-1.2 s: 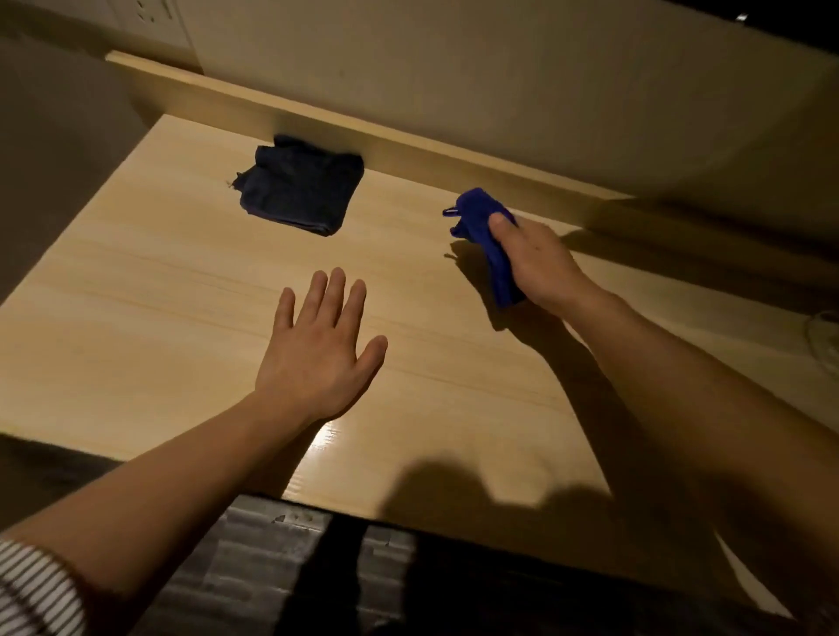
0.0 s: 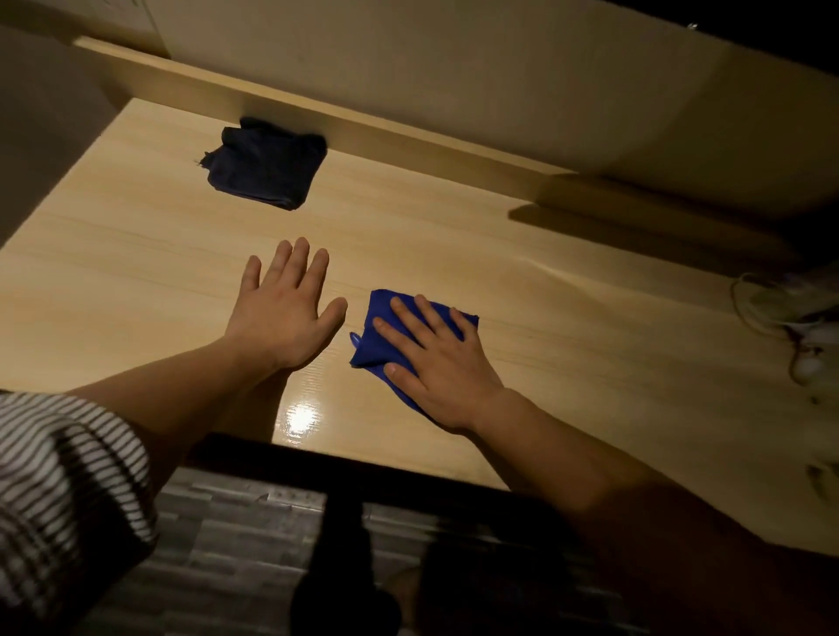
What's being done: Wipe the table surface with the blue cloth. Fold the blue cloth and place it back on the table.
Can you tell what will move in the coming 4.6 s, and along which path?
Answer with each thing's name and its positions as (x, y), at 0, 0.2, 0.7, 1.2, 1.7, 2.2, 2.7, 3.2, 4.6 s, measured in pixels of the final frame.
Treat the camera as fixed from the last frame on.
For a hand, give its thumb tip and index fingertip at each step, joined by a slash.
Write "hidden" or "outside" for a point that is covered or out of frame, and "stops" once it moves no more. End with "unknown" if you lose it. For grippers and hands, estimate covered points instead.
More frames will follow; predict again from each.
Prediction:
bright blue cloth: (410, 344) (396, 391) (460, 427) (556, 221) (514, 228) (512, 291) (510, 404) (477, 500) (119, 229)
left hand: (341, 292)/(318, 245) (341, 291)/(319, 245) (439, 305)/(427, 257) (440, 309)/(428, 261) (440, 309)/(428, 261) (441, 310)/(429, 261) (441, 311)/(425, 263) (412, 482)/(438, 504) (36, 166)/(85, 168)
right hand: (388, 361)/(382, 316) (376, 412)/(368, 361) (473, 406)/(445, 409) (565, 198)/(547, 219) (498, 236)/(493, 202) (497, 311)/(484, 274) (491, 427)/(479, 376) (484, 494)/(479, 457) (195, 159)/(178, 167)

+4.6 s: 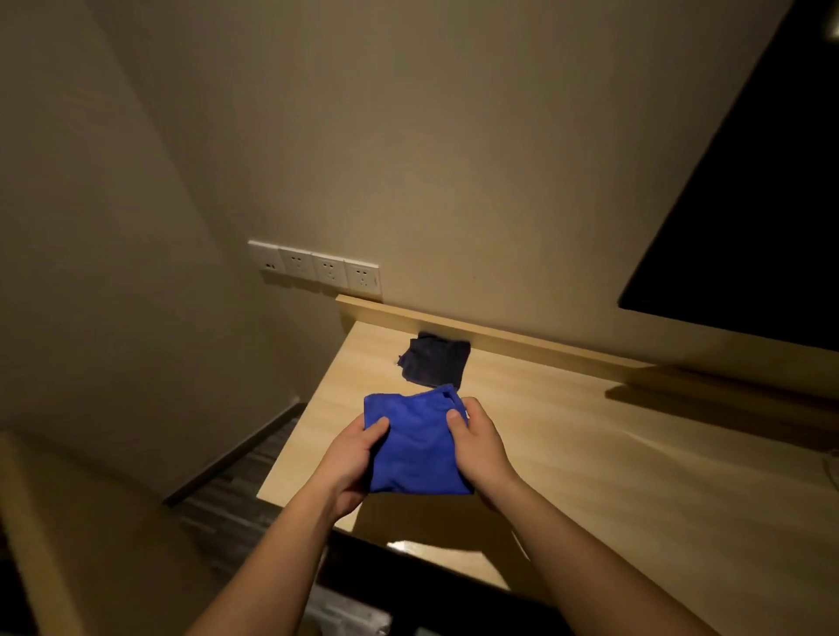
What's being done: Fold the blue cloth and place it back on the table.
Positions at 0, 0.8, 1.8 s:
bright blue cloth: (417, 442) (366, 349) (345, 336)
left hand: (391, 415)/(398, 408) (354, 338)/(347, 317) (359, 351)/(360, 316)
right hand: (452, 407)/(443, 410) (384, 352)/(397, 340) (373, 357)/(404, 330)

